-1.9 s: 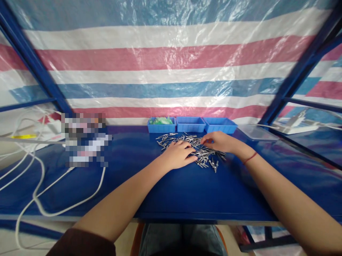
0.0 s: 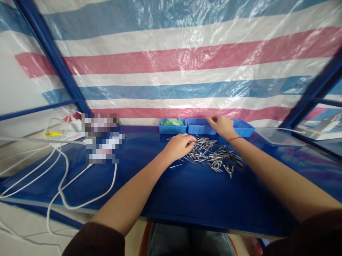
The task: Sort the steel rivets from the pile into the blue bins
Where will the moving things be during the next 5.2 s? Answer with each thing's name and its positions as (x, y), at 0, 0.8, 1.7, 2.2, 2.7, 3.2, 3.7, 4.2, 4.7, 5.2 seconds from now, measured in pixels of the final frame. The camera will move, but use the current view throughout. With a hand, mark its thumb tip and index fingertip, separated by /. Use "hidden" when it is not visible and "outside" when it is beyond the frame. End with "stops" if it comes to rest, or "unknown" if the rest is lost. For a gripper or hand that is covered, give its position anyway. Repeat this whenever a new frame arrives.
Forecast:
pile of steel rivets: (208, 154) (208, 154) (208, 154) (208, 154) (208, 154) (197, 151) (201, 150) (207, 150) (208, 151) (198, 146)
steel rivet: hidden hidden (208, 134) (208, 125) (210, 124) hidden hidden hidden hidden hidden
left hand: (193, 143)/(197, 142) (210, 149)/(211, 151) (208, 134)/(208, 135) (190, 123)/(192, 125) (183, 134)/(187, 136) (171, 128)/(181, 128) (176, 135)/(178, 133) (184, 156)/(185, 145) (186, 169)/(187, 144) (193, 151)/(194, 139)
right hand: (208, 118)/(210, 122) (216, 136)/(214, 139) (208, 136)/(207, 136) (210, 124)/(212, 131) (211, 124)/(210, 126) (196, 151)/(188, 143) (220, 150)/(215, 139) (232, 176)/(233, 143) (228, 178)/(231, 142) (195, 155)/(193, 144)

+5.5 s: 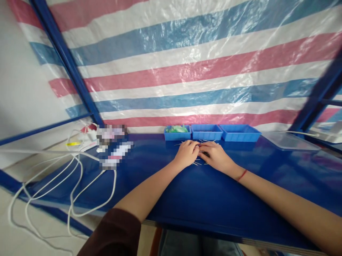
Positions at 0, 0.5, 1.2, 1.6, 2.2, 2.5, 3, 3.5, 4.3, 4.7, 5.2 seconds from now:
pile of steel rivets: (199, 154) (199, 160) (203, 159) stops
steel rivet: hidden hidden (203, 145) (203, 145) (205, 143) (208, 131) (213, 130) hidden hidden hidden hidden
left hand: (197, 147)/(200, 145) (199, 149)/(201, 149) (202, 145)/(202, 146) (203, 145)/(203, 145) (201, 144)/(202, 145) (193, 142)/(196, 139) (192, 155)/(192, 152) (195, 154)/(196, 154) (206, 149)/(208, 149) (208, 149)/(209, 148) (204, 147)/(204, 146)
right hand: (198, 153)/(196, 153) (200, 155)/(199, 155) (202, 150)/(198, 148) (202, 150)/(200, 150) (207, 144)/(208, 145) (210, 129)/(211, 133) (213, 128)/(213, 129) (205, 152)/(202, 151) (206, 146)/(205, 144) (208, 146)/(206, 146) (209, 147)/(205, 147)

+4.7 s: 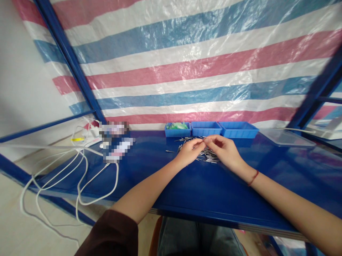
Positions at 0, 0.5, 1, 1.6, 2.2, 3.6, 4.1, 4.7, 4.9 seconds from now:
steel rivet: (204, 140) (204, 139) (213, 126) hidden hidden hidden hidden hidden hidden
steel rivet: hidden hidden hidden hidden (199, 139) (208, 126) hidden hidden hidden
left hand: (206, 144)/(208, 143) (203, 142)/(202, 141) (190, 137)/(191, 138) (196, 152)/(196, 150) (200, 142)/(202, 142) (194, 149)/(194, 149) (195, 148)/(194, 149) (200, 143)/(201, 142) (203, 144)/(204, 143)
right hand: (206, 140)/(204, 141) (207, 142)/(204, 142) (218, 127)/(215, 131) (205, 138)/(206, 132) (199, 139)/(199, 141) (208, 126)/(208, 127) (204, 144)/(201, 145) (201, 142)/(201, 143) (202, 140)/(201, 139)

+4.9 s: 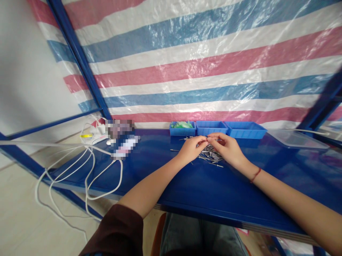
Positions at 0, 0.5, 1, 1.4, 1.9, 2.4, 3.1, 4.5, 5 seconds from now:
steel rivet: (207, 138) (206, 139) (207, 138) (214, 123) hidden hidden hidden hidden hidden
steel rivet: hidden hidden hidden hidden hidden (200, 137) (205, 138) (213, 121) hidden
left hand: (208, 143)/(210, 142) (210, 143)/(212, 142) (206, 140)/(204, 140) (191, 139)/(195, 139) (195, 147)/(195, 146) (199, 138)/(200, 138) (204, 136)/(203, 136) (202, 150)/(199, 147) (199, 150)/(199, 152)
right hand: (208, 139)/(207, 138) (209, 140)/(207, 140) (210, 140)/(207, 141) (214, 122)/(214, 127) (212, 138)/(211, 140) (205, 142)/(204, 141) (206, 137)/(207, 141) (212, 118)/(213, 122) (208, 139)/(206, 140)

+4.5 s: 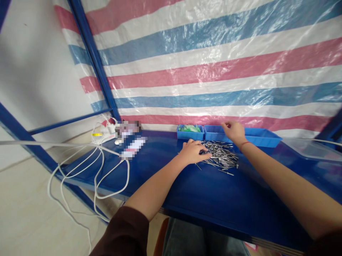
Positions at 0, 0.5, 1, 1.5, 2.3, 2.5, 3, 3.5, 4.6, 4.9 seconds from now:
steel rivet: hidden hidden (211, 147) (213, 143) (214, 144) (215, 143) (214, 141) (222, 127) hidden hidden
left hand: (212, 156)/(207, 152) (207, 155)/(207, 158) (211, 147)/(212, 150) (213, 142)/(212, 142) (219, 148)/(218, 148) (218, 147)/(217, 146) (214, 143)/(213, 144) (213, 159)/(208, 154) (214, 147)/(212, 143) (214, 144)/(212, 143)
right hand: (222, 124)/(223, 127) (218, 145)/(215, 145) (213, 152)/(210, 154) (215, 145)/(213, 147) (216, 145)/(213, 146) (217, 145)/(213, 145) (218, 145)/(215, 149) (222, 126)/(223, 131) (214, 150)/(213, 153) (214, 148)/(215, 151)

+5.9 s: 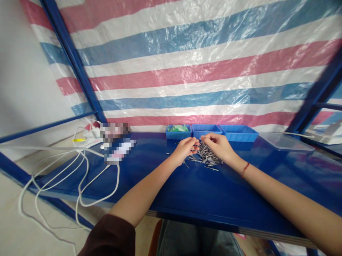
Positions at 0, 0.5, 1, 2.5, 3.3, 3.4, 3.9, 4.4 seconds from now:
left hand: (196, 137)/(200, 141) (203, 161)/(200, 156) (199, 155)/(198, 157) (201, 144)/(200, 143) (201, 159)/(200, 158) (201, 159)/(201, 158) (198, 146)/(198, 148) (204, 149)/(204, 149)
right hand: (202, 136)/(204, 143) (211, 126)/(214, 130) (210, 143)/(208, 146) (204, 143)/(201, 144) (207, 129)/(210, 125) (207, 134)/(208, 131) (201, 149)/(201, 153) (201, 143)/(203, 145)

